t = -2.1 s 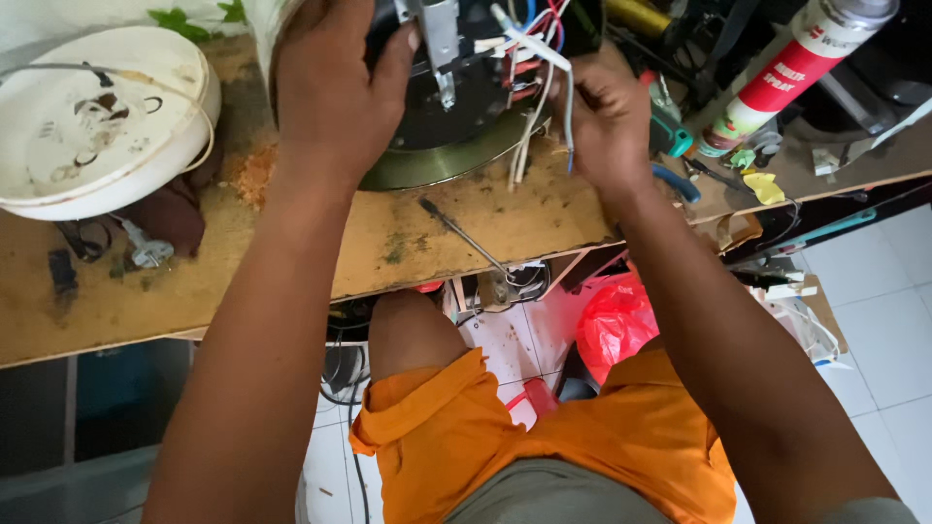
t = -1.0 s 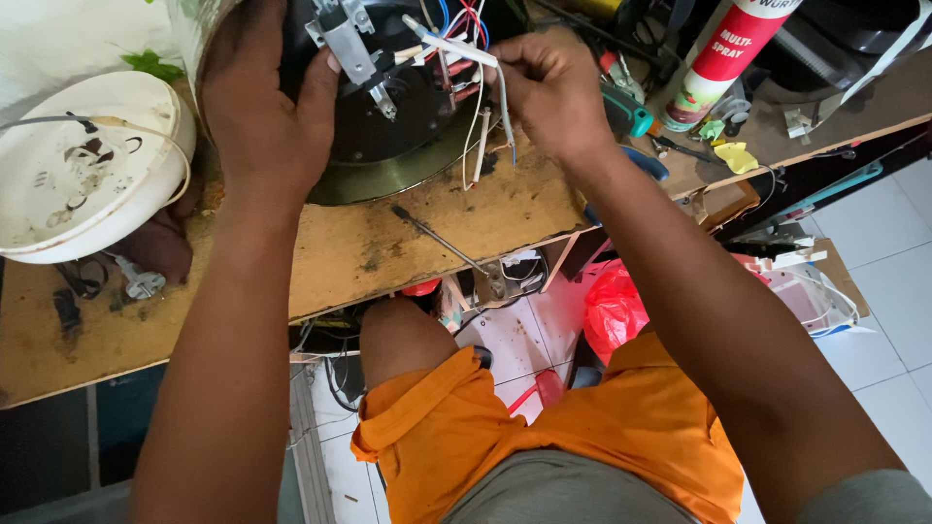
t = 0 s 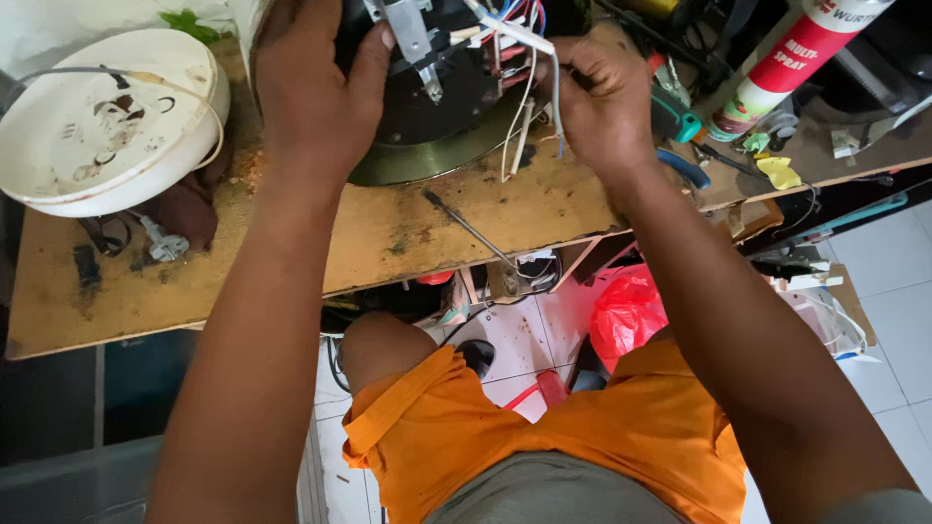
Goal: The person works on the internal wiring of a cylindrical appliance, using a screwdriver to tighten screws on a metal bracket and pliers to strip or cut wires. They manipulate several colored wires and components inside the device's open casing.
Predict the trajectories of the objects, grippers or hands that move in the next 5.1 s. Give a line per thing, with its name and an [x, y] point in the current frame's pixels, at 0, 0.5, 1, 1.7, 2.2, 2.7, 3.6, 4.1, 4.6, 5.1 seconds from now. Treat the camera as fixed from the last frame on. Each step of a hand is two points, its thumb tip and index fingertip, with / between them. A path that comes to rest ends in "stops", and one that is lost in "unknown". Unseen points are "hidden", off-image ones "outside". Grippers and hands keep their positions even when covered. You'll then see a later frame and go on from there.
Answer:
left hand: [381, 30]/outside [389, 29]/outside [390, 46]/outside [507, 89]/[492, 100] [503, 95]/[490, 108] [498, 98]/[489, 109] [493, 105]/[484, 111] [492, 108]/[484, 119] [492, 104]/[487, 112] [490, 105]/[491, 104]
right hand: [531, 58]/[525, 57] [518, 67]/[555, 54] [519, 74]/[530, 68] [514, 74]/[516, 75] [520, 71]/[512, 71] [511, 79]/[507, 75] [507, 79]/[502, 77] [507, 83]/[499, 71] [507, 84]/[502, 79] [530, 68]/[529, 65]

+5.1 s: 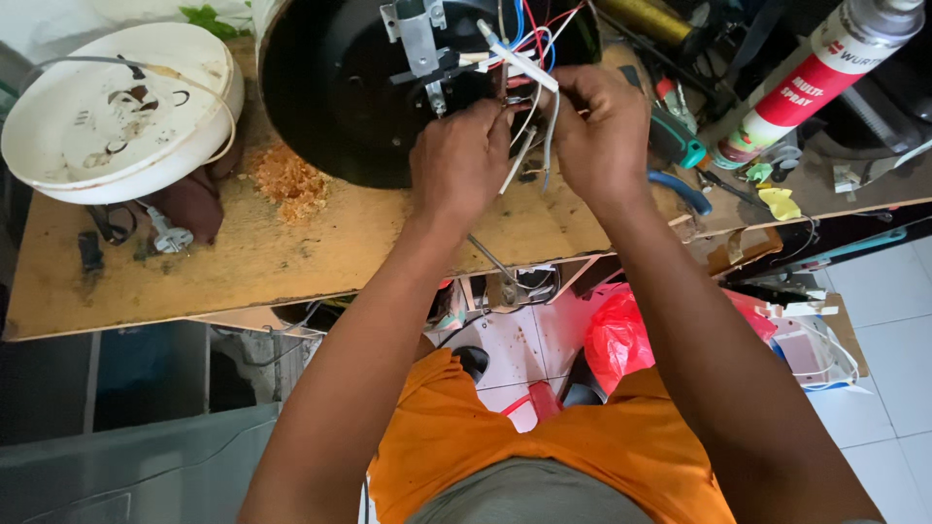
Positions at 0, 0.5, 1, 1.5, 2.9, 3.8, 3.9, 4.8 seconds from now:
left hand: [501, 120]/[502, 120] [508, 119]/[505, 118] [499, 121]/[503, 129] [497, 122]/[499, 126] [493, 118]/[483, 129] [495, 123]/[485, 131] [495, 122]/[488, 128] [492, 122]/[482, 133]
right hand: [543, 88]/[542, 85] [526, 96]/[522, 106] [520, 100]/[519, 100] [519, 109]/[518, 95] [517, 99]/[519, 119] [517, 105]/[525, 123] stops

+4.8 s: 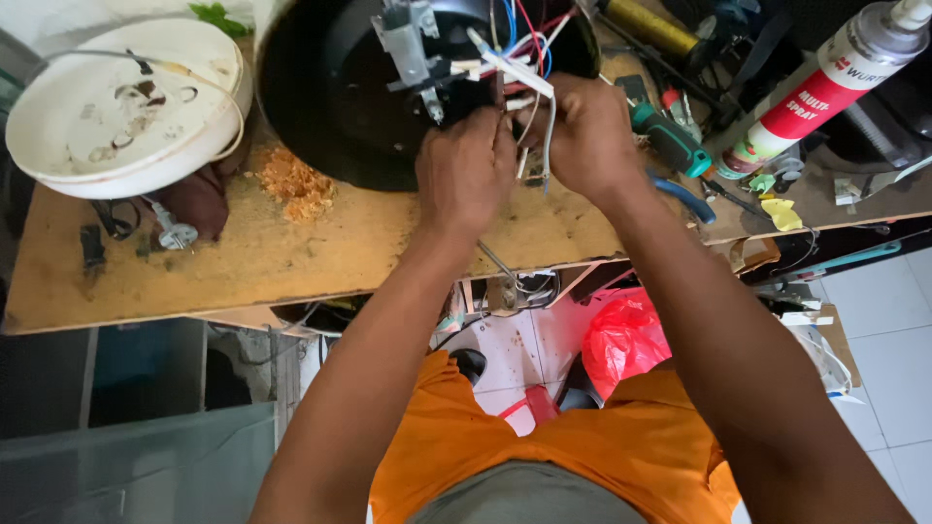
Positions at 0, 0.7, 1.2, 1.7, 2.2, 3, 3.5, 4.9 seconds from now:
white sleeved fuse wire: [523, 162] [517, 170] [506, 173] [537, 188] stops
left hand: [503, 127]/[492, 137] [497, 126]/[491, 136] [498, 120]/[500, 125] [493, 117]/[503, 117] [503, 122]/[505, 121] [506, 125]/[506, 125] [503, 125]/[504, 127] [492, 124]/[483, 139]
right hand: [527, 114]/[534, 127] [542, 124]/[537, 136] [569, 161]/[561, 149] [589, 187]/[572, 178] [628, 183]/[628, 173] [657, 159]/[654, 150] [556, 119]/[542, 115] [506, 102]/[499, 99]

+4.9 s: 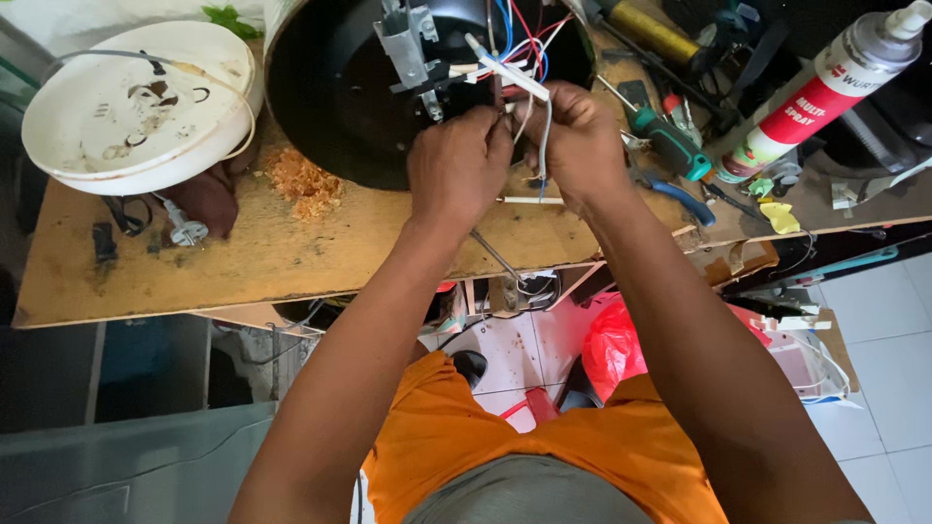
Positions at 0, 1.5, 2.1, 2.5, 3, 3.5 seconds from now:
cylindrical rice cooker body: [427, 63] [417, 61] [421, 55] [421, 53] [425, 43] [426, 45]
red wire: [529, 36] [533, 62] [554, 68] [559, 61] [547, 64] [551, 63]
left hand: [499, 127]/[489, 141] [494, 131]/[483, 143] [495, 131]/[487, 146] [496, 131]/[491, 138] [479, 135]/[478, 130] [455, 108]/outside
right hand: [512, 105]/[506, 102] [545, 120]/[544, 113] [589, 110]/[588, 107] [615, 90]/[612, 84] [590, 97]/[605, 94] [586, 97]/[601, 98]

